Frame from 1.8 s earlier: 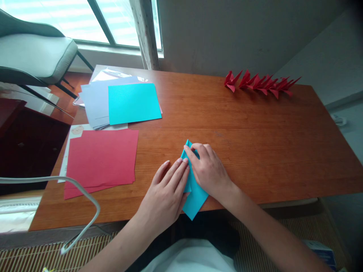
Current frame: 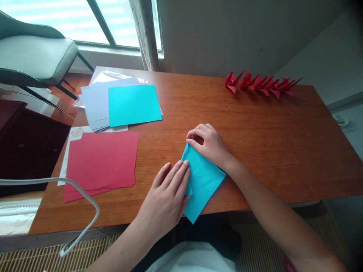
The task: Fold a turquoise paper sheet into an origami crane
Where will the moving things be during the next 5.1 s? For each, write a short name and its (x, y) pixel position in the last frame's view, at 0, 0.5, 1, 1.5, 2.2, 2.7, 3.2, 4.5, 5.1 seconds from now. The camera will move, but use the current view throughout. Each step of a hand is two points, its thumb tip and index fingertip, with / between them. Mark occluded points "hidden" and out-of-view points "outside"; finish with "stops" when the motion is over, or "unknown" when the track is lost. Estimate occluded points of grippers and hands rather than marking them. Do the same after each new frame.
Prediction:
right hand: (188, 139)/(189, 141) (188, 139)/(189, 141) (183, 152)/(188, 141) (181, 157)/(186, 142) (187, 144)/(190, 140) (188, 136)/(191, 137) (181, 158)/(185, 139) (182, 152)/(177, 126) (205, 137)/(202, 133)

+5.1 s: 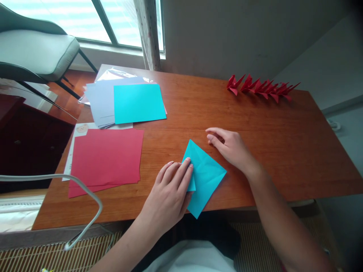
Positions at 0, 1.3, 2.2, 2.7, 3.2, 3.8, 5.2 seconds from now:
turquoise folded paper square: (196, 178) (190, 181) stops
left hand: (191, 189)/(194, 167) (184, 167)/(192, 151) (189, 165)/(193, 151) (186, 167)/(193, 154) (186, 167)/(193, 157) stops
right hand: (208, 136)/(204, 132) (201, 183)/(191, 168) (203, 182)/(191, 168) (203, 162)/(193, 155) (195, 150)/(188, 141) (196, 148)/(187, 142) (196, 152)/(188, 145)

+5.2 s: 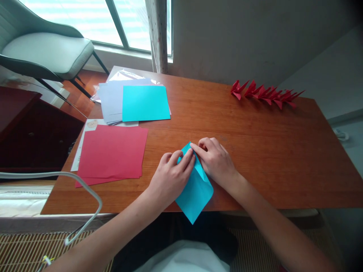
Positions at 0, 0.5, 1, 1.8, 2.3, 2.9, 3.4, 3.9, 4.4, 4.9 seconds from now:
turquoise folded paper square: (192, 182) (192, 181) (188, 177) (201, 181) (202, 182) (190, 185) (194, 177) (190, 179) stops
left hand: (188, 167)/(195, 157) (185, 170)/(194, 156) (177, 168)/(172, 150) (194, 186)/(200, 173) (191, 189)/(199, 177) (177, 162)/(176, 146) (186, 170)/(188, 159) (186, 169)/(186, 152) stops
right hand: (197, 153)/(190, 145) (202, 148)/(198, 136) (210, 162)/(205, 153) (202, 166)/(191, 159) (200, 152)/(192, 140) (205, 164)/(204, 161) (211, 163)/(211, 165) (209, 179)/(197, 168) (205, 180)/(194, 170) (204, 178)/(195, 171)

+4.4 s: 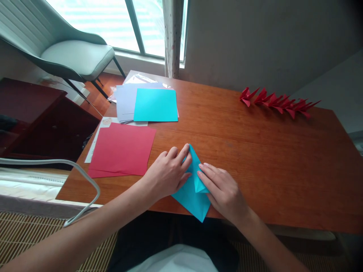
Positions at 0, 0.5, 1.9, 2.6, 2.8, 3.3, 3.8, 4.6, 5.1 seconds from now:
left hand: (190, 173)/(190, 155) (190, 173)/(190, 155) (189, 171)/(189, 155) (193, 180)/(195, 161) (192, 179)/(195, 161) (192, 179)/(194, 160) (194, 185)/(196, 165) (193, 193)/(198, 166) (194, 195)/(198, 167)
right hand: (207, 184)/(197, 173) (207, 182)/(198, 174) (205, 185)/(195, 180) (205, 186)/(195, 180) (205, 185)/(195, 180) (205, 185)/(196, 180) (205, 186)/(197, 179) (205, 196)/(198, 181) (197, 155)/(190, 147)

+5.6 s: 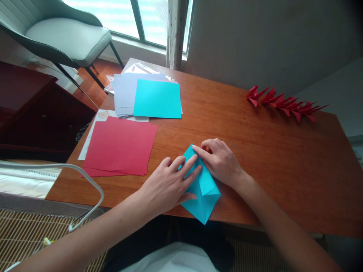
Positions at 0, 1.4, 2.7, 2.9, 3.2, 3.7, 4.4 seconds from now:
left hand: (196, 196)/(201, 168) (195, 196)/(201, 169) (195, 196)/(202, 169) (195, 196)/(202, 168) (195, 196)/(202, 168) (194, 194)/(202, 168) (185, 178)/(183, 156)
right hand: (200, 155)/(193, 147) (192, 138)/(191, 127) (188, 133)/(188, 119) (193, 147)/(195, 126) (206, 164)/(204, 139) (191, 139)/(192, 122) (213, 171)/(208, 160)

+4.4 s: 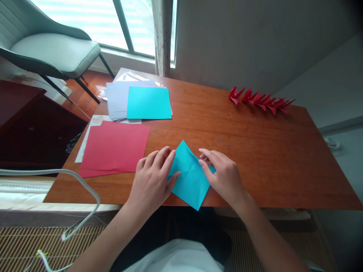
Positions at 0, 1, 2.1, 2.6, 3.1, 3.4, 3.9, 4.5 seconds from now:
left hand: (178, 171)/(175, 151) (172, 160)/(173, 145) (180, 178)/(187, 160) (178, 181)/(187, 163) (187, 188)/(190, 166) stops
right hand: (202, 162)/(197, 153) (189, 168)/(186, 155) (189, 157)/(187, 145) (192, 160)/(187, 146) (193, 162)/(185, 150) (193, 162)/(185, 150) (190, 158)/(186, 144) (189, 156)/(186, 142)

